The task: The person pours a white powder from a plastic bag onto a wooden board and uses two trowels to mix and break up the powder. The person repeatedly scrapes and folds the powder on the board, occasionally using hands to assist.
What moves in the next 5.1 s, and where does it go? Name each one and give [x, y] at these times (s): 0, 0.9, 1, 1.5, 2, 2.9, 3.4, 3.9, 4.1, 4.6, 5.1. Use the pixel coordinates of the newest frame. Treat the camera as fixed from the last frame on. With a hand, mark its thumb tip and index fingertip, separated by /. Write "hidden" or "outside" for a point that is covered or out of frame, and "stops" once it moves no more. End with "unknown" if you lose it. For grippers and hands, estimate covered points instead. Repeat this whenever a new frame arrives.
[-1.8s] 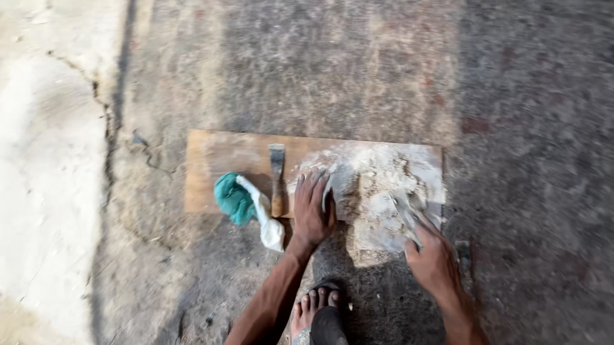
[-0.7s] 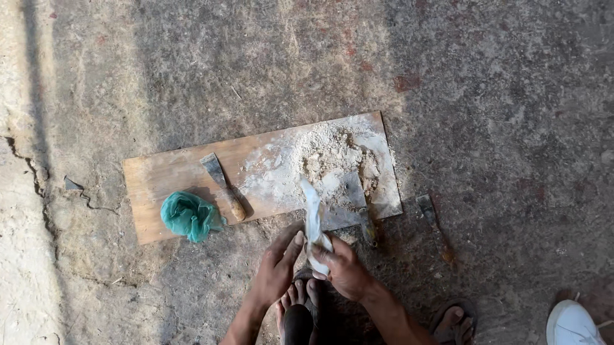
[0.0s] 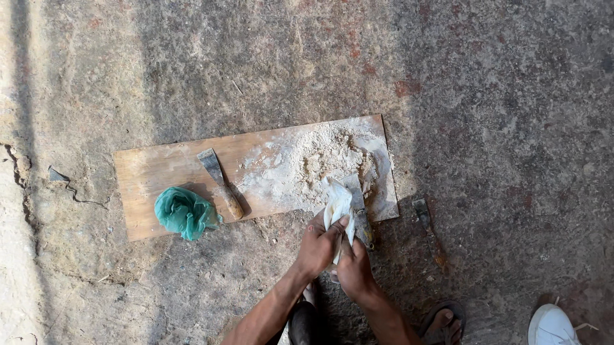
white plastic bag: [339, 213] [353, 204] [353, 193] [355, 216] [368, 198] [365, 189] [369, 195] [367, 183] [366, 178] [365, 185] [360, 179]
left hand: [348, 219]/[347, 229] [357, 231]/[351, 214] [360, 242]/[358, 224] [350, 190]/[362, 211] [339, 167]/[368, 192] [349, 169]/[368, 174] [361, 170]/[368, 185] [348, 159]/[367, 170] [343, 158]/[364, 166] [346, 170]/[360, 176] [353, 161]/[363, 164]
right hand: [343, 241]/[331, 247] [353, 244]/[344, 231] [346, 213]/[337, 200] [364, 205]/[357, 214] [357, 178]/[352, 189] [354, 169]/[351, 188] [367, 167]/[367, 182] [359, 162]/[364, 181] [363, 162]/[365, 182] [362, 164]/[367, 188] [359, 175]/[372, 190]

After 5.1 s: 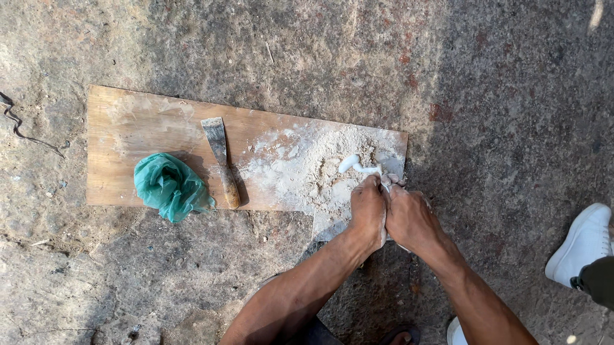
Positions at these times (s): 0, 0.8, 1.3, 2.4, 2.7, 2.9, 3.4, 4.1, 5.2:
white plastic bag: [384, 201] [378, 196] [353, 226] [314, 212] [339, 190] [342, 184] [221, 182] [241, 176] [241, 176]
putty knife with yellow-grey handle: hidden hidden [371, 222] [374, 214] [360, 223] [368, 211] [391, 206] [431, 223] [381, 192]
left hand: [378, 178]/[389, 185] [375, 177]/[378, 182] [355, 185]/[363, 197] [346, 197]/[338, 204] [342, 197]/[329, 208] [341, 194]/[329, 204] [293, 183]/[289, 174] [277, 210]/[273, 184] [298, 228]/[274, 195]
right hand: [385, 197]/[389, 213] [381, 211]/[384, 201] [385, 233]/[383, 216] [376, 246]/[372, 227] [364, 242]/[361, 228] [370, 234]/[369, 219] [398, 229]/[394, 214] [448, 240]/[440, 217] [400, 218]/[400, 222]

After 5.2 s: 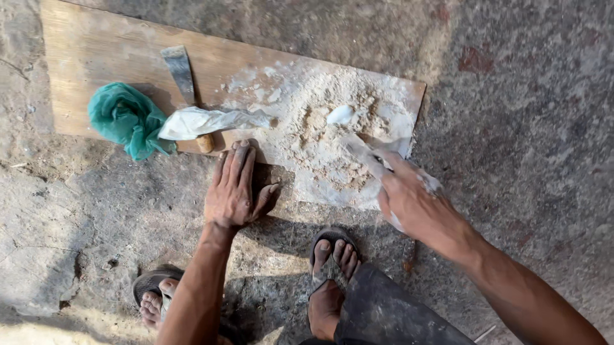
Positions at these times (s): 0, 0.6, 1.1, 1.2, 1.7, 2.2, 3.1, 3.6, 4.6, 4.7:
putty knife with yellow-grey handle: [369, 158] [370, 138] [365, 143] [374, 141] [392, 156] [399, 205] [366, 161] [357, 157] [380, 169] [392, 172]
right hand: [386, 191]/[387, 196] [375, 165]/[370, 156] [373, 177]/[361, 158] [378, 168]/[365, 148] [407, 176]/[385, 145] [400, 206]/[393, 192] [382, 187]/[372, 183] [365, 179]/[354, 162] [393, 191]/[381, 172] [403, 186]/[390, 161]

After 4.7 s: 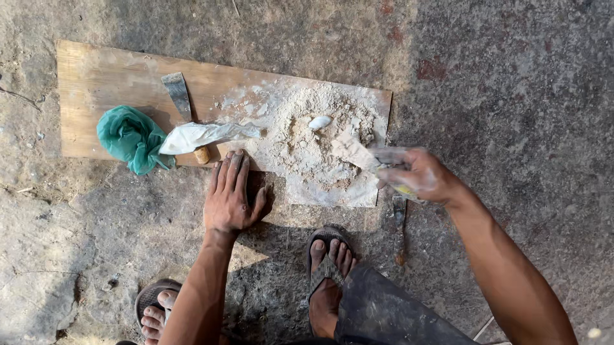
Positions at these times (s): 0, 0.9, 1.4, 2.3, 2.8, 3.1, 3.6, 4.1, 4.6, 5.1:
putty knife with yellow-grey handle: [371, 165] [351, 155] [357, 147] [341, 142] [359, 149] [368, 166] [341, 170] [332, 153] [323, 156] [334, 154]
right hand: [382, 175]/[369, 155] [372, 172]/[361, 163] [370, 154]/[354, 142] [350, 170]/[343, 160] [375, 177]/[368, 168] [380, 187]/[369, 186] [364, 169]/[348, 157] [351, 162]/[345, 165] [339, 171]/[331, 168] [344, 181]/[333, 160]

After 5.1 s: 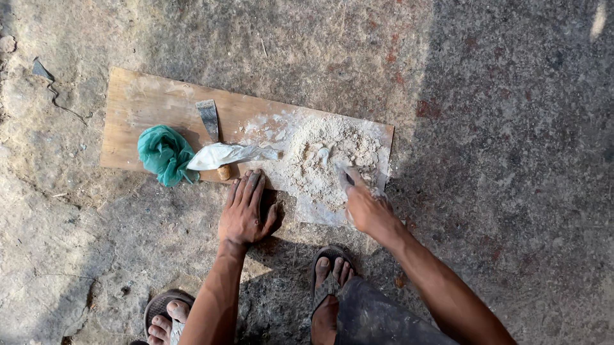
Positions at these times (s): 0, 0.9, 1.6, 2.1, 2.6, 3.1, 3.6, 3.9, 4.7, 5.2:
putty knife with yellow-grey handle: [343, 176] [343, 177] [329, 176] [314, 175] [308, 171] [313, 168] [344, 188] [335, 207] [315, 189] [317, 188]
narrow scraper with brown handle: [400, 278] [400, 278] [400, 278] [400, 278] [400, 278] [400, 278] [400, 278] [400, 278] [338, 207] [339, 181]
left hand: [276, 208]/[263, 178] [275, 209]/[262, 178] [276, 210]/[263, 179] [275, 207]/[263, 177] [275, 208]/[263, 179] [273, 208]/[262, 180] [277, 212]/[263, 184] [345, 218]/[342, 228] [317, 213]/[316, 223] [318, 217]/[318, 221]
right hand: [352, 201]/[342, 181] [343, 212]/[343, 184] [330, 192]/[333, 195] [320, 192]/[320, 190] [323, 191]/[310, 184] [317, 178]/[314, 177] [347, 199]/[347, 180] [344, 200]/[340, 195] [340, 239]/[337, 238] [335, 213]/[329, 214]

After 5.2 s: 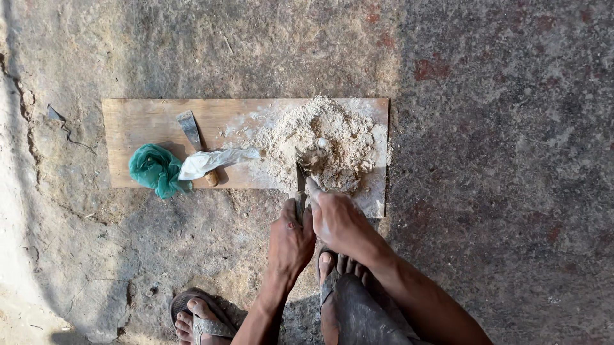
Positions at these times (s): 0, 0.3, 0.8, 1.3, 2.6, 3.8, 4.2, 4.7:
putty knife with yellow-grey handle: [301, 185] [290, 186] [285, 184] [290, 182] [297, 187] [290, 190] [284, 184] [295, 195]
narrow scraper with brown handle: [309, 178] [322, 168] [314, 176] [300, 194] [322, 159] [296, 183] [301, 188] [310, 167]
left hand: [305, 215]/[307, 219] [295, 210]/[297, 215] [292, 211]/[295, 213] [301, 210]/[299, 215] [298, 213]/[301, 217] [292, 222]/[281, 200] [291, 217]/[282, 202] [300, 228]/[290, 209]
right hand: [311, 212]/[310, 213] [323, 189]/[324, 185] [321, 203]/[318, 194] [308, 243]/[306, 225] [331, 186]/[327, 173] [298, 211]/[294, 185] [303, 216]/[302, 220] [313, 195]/[313, 168]

